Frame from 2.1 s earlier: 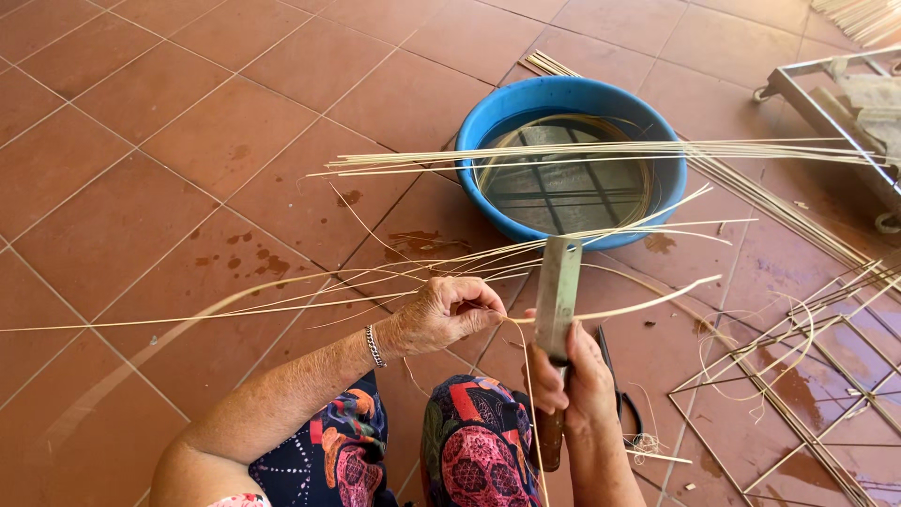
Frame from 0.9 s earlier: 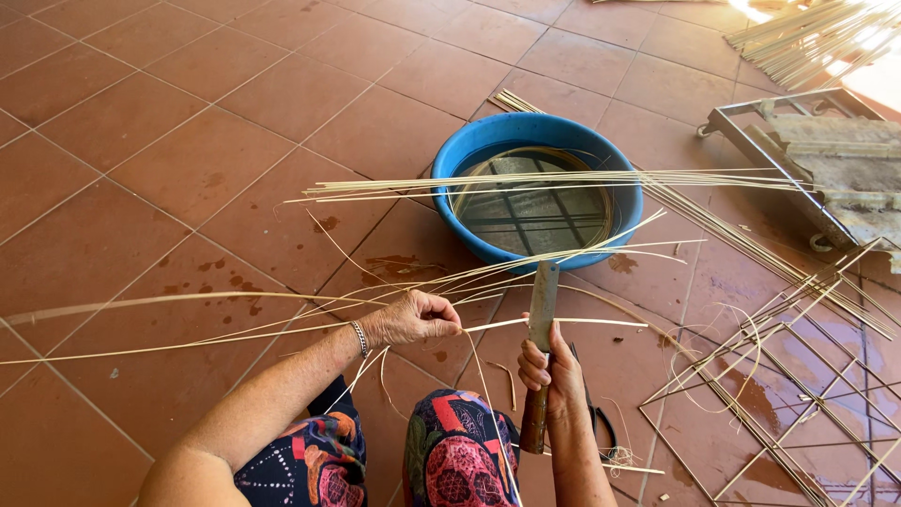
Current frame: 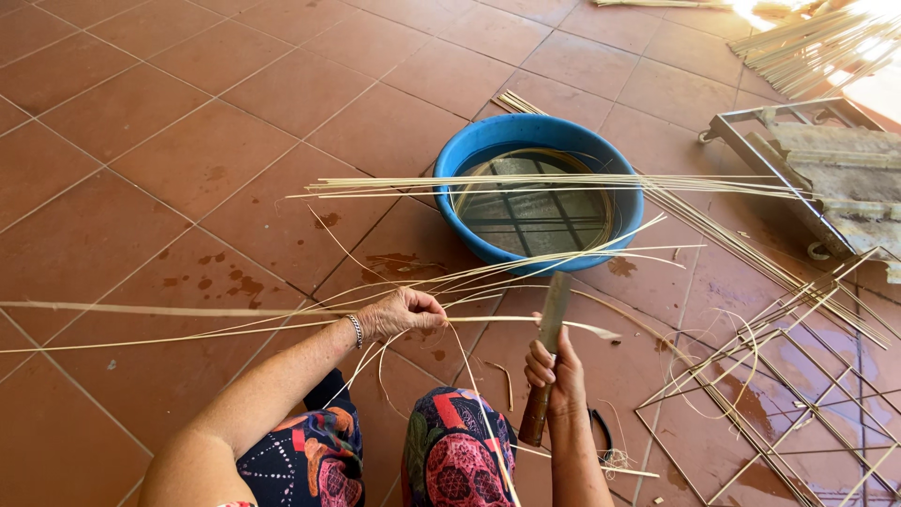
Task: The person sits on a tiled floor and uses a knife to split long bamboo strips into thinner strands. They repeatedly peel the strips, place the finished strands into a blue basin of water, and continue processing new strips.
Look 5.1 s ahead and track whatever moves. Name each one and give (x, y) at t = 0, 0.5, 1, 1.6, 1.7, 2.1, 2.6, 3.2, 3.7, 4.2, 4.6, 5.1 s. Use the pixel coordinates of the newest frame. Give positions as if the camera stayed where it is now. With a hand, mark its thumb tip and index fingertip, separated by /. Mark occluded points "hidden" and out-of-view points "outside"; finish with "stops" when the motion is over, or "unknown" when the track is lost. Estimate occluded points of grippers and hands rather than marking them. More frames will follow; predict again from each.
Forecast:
broad-bladed knife with wooden handle: (546, 352) (511, 351) (528, 409) (546, 419) (549, 421) (562, 429) (546, 384) (545, 363) (564, 351) (603, 365) (517, 356) (518, 345)
long bamboo strip split into strands: (450, 320) (493, 320) (504, 405) (350, 403) (336, 394) (496, 442) (489, 410) (485, 381) (474, 351) (473, 331) (478, 339) (475, 339)
left hand: (443, 319)/(444, 323) (482, 319)/(475, 315) (493, 401)/(487, 388) outside/(404, 494) (412, 496)/(427, 468) (496, 443)/(491, 428) (481, 414)/(479, 404) (473, 381)/(472, 380) (464, 354)/(467, 352) (465, 336)/(467, 337) stops
right hand: (569, 325)/(536, 315) (532, 327)/(497, 319) (563, 418)/(507, 418) outside outside (595, 446)/(525, 464) (577, 376)/(521, 364) (572, 351)/(532, 339) (590, 328)/(552, 320) (626, 352)/(566, 312) (539, 341)/(491, 331) (541, 323)/(494, 320)

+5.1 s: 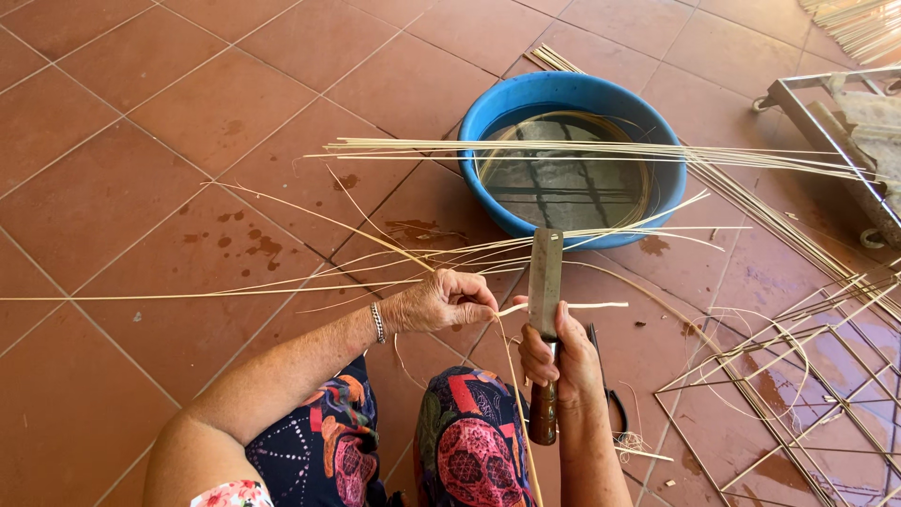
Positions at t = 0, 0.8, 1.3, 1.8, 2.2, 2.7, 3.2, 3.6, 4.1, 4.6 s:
broad-bladed knife with wooden handle: (543, 324) (547, 325) (553, 316) (530, 327) (517, 424) (483, 472) (575, 384) (585, 362) (567, 337) (568, 327)
long bamboo strip split into strands: (498, 314) (474, 309) (467, 293) (502, 303) (487, 444) (462, 474) (522, 411) (512, 373) (501, 357) (494, 340)
left hand: (489, 315)/(492, 316) (467, 310)/(472, 311) (459, 292)/(462, 298) (493, 308)/(494, 307) (481, 431)/(478, 418) (452, 449)/(462, 424) (512, 406)/(513, 397) (501, 373)/(496, 366) (492, 353)/(488, 349) (481, 336)/(482, 333)
right hand: (569, 303)/(520, 296) (569, 297)/(530, 292) (576, 294)/(535, 283) (542, 315)/(504, 297) (567, 442)/(508, 447) (556, 485)/(506, 494) (610, 388)/(539, 377) (618, 357)/(558, 341) (596, 318)/(553, 306) (594, 306)/(556, 296)

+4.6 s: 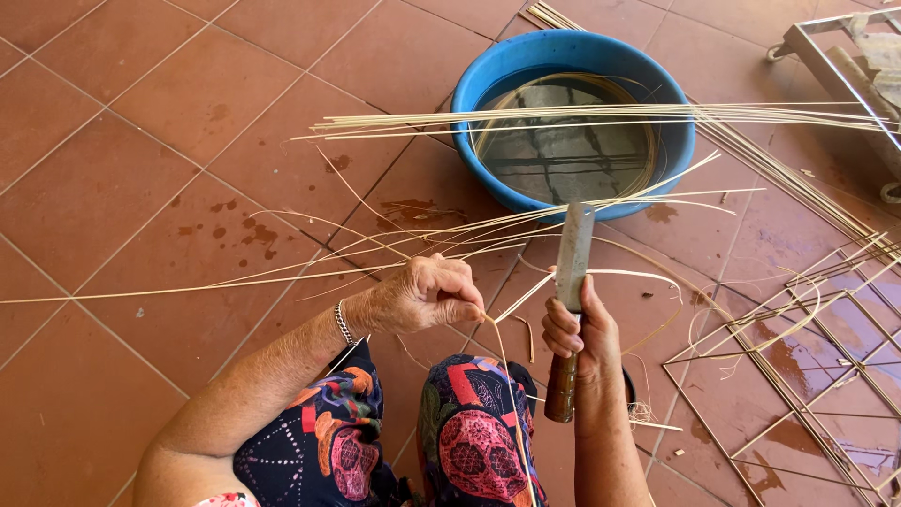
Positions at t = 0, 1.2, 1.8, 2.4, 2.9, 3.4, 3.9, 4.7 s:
broad-bladed knife with wooden handle: (569, 303) (617, 313) (510, 313) (528, 312) (536, 313) (516, 304) (526, 301) (516, 307)
long bamboo strip split into strands: (491, 320) (471, 274) (492, 286) (481, 281) (482, 270) (484, 277) (486, 282) (478, 279)
left hand: (475, 318)/(477, 314) (462, 280)/(463, 277) (485, 292)/(466, 292) (473, 286)/(472, 285) (470, 274)/(467, 273) (471, 280)/(468, 279) (475, 289)/(476, 285) (465, 286)/(467, 285)
right hand: (596, 280)/(556, 271) (641, 300)/(584, 267) (526, 297)/(494, 292) (550, 291)/(508, 276) (555, 301)/(513, 264) (532, 292)/(504, 286) (548, 278)/(512, 259) (533, 278)/(497, 276)

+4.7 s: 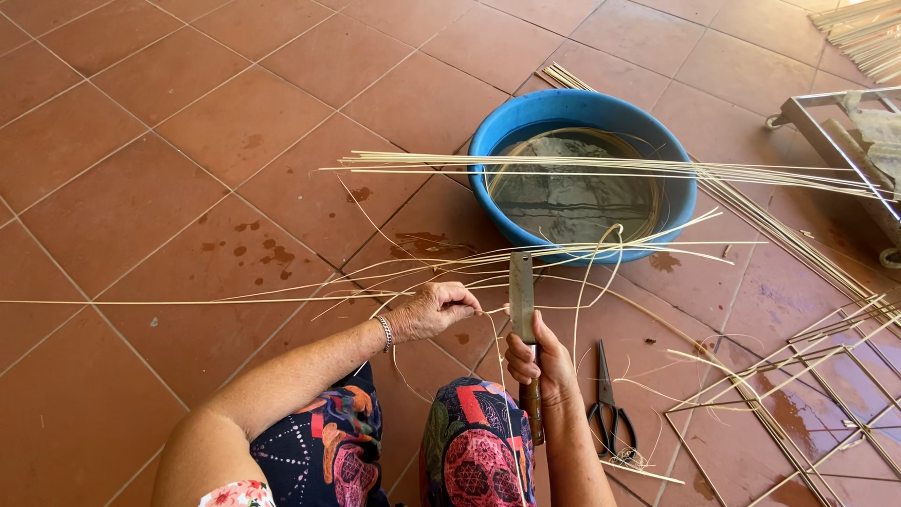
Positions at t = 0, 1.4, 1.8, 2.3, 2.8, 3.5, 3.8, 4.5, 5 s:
broad-bladed knife with wooden handle: (524, 338) (522, 337) (533, 337) (527, 335) (517, 372) (529, 454) (549, 480) outside outside
long bamboo strip split into strands: (486, 313) (471, 317) (457, 278) (469, 276) (427, 287) (265, 287) (397, 277) (397, 277) (463, 389)
left hand: (476, 315)/(478, 314) (470, 324)/(462, 319) (456, 278)/(454, 288) (458, 292)/(462, 289) (433, 290)/(434, 296) (199, 308)/(193, 307) (187, 324)/(182, 285) (464, 369)/(493, 355) (473, 388)/(481, 384)
right hand: (542, 311)/(506, 307) (537, 319)/(511, 315) (550, 322)/(527, 319) (541, 315)/(517, 310) (521, 356)/(508, 343) (532, 453)/(526, 445) (543, 477)/(552, 459) outside/(570, 486) outside/(560, 496)

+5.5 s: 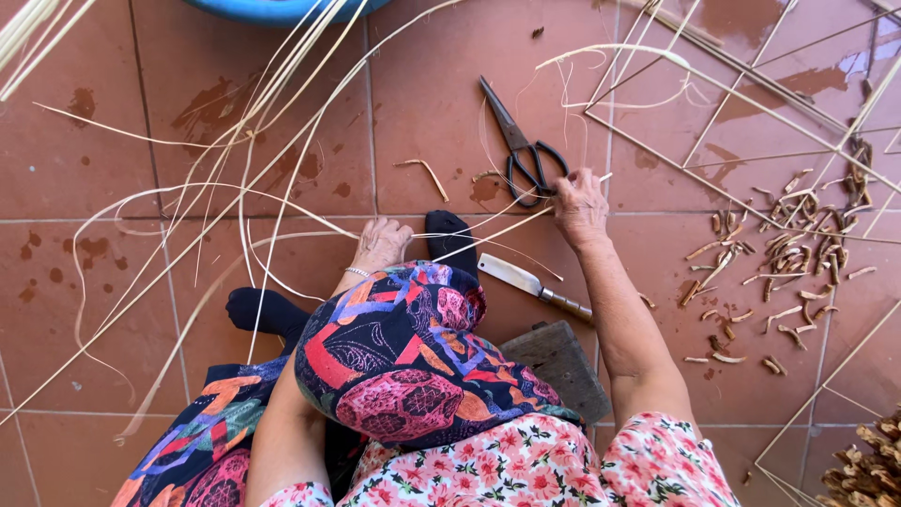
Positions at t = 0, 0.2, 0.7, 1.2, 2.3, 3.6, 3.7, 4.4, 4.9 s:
long bamboo strip split into strands: (422, 235) (443, 231) (425, 257) (445, 218) (218, 134) (188, 167) (169, 181) (169, 209) (142, 192)
left hand: (408, 244)/(404, 242) (417, 250)/(413, 251) (436, 271)/(438, 279) (424, 236)/(425, 240) (156, 219)/(166, 212) (128, 259)/(125, 243) (116, 261)/(112, 245) (108, 285)/(113, 277) (81, 272)/(102, 271)
right hand: (552, 198)/(553, 185) (567, 178)/(568, 178) (668, 83)/(669, 80) (570, 151)/(569, 151) (534, 162)/(530, 147) (103, 60)/(104, 57) (103, 66)/(93, 53) (165, 44)/outside (120, 25)/(117, 31)

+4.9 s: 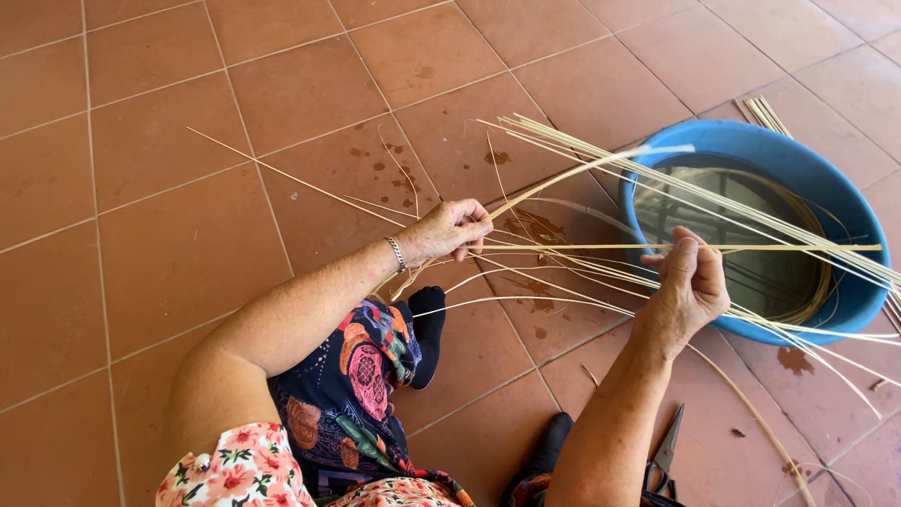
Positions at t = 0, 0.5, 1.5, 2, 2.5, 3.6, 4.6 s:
long bamboo strip split into strands: (496, 220) (524, 239) (493, 208) (517, 246) (523, 271) (509, 273) (521, 277)
left hand: (489, 226)/(485, 232) (517, 245)/(515, 250) (486, 217)/(490, 208) (509, 251)/(515, 247) (508, 275)/(508, 271) (490, 272)/(495, 272) (512, 278)/(513, 280)
right hand: (688, 239)/(677, 234) (586, 235)/(576, 235) (570, 321)/(559, 303) (577, 257)/(576, 236) (597, 261)/(591, 251) (620, 272)/(615, 252) (578, 267)/(576, 248)

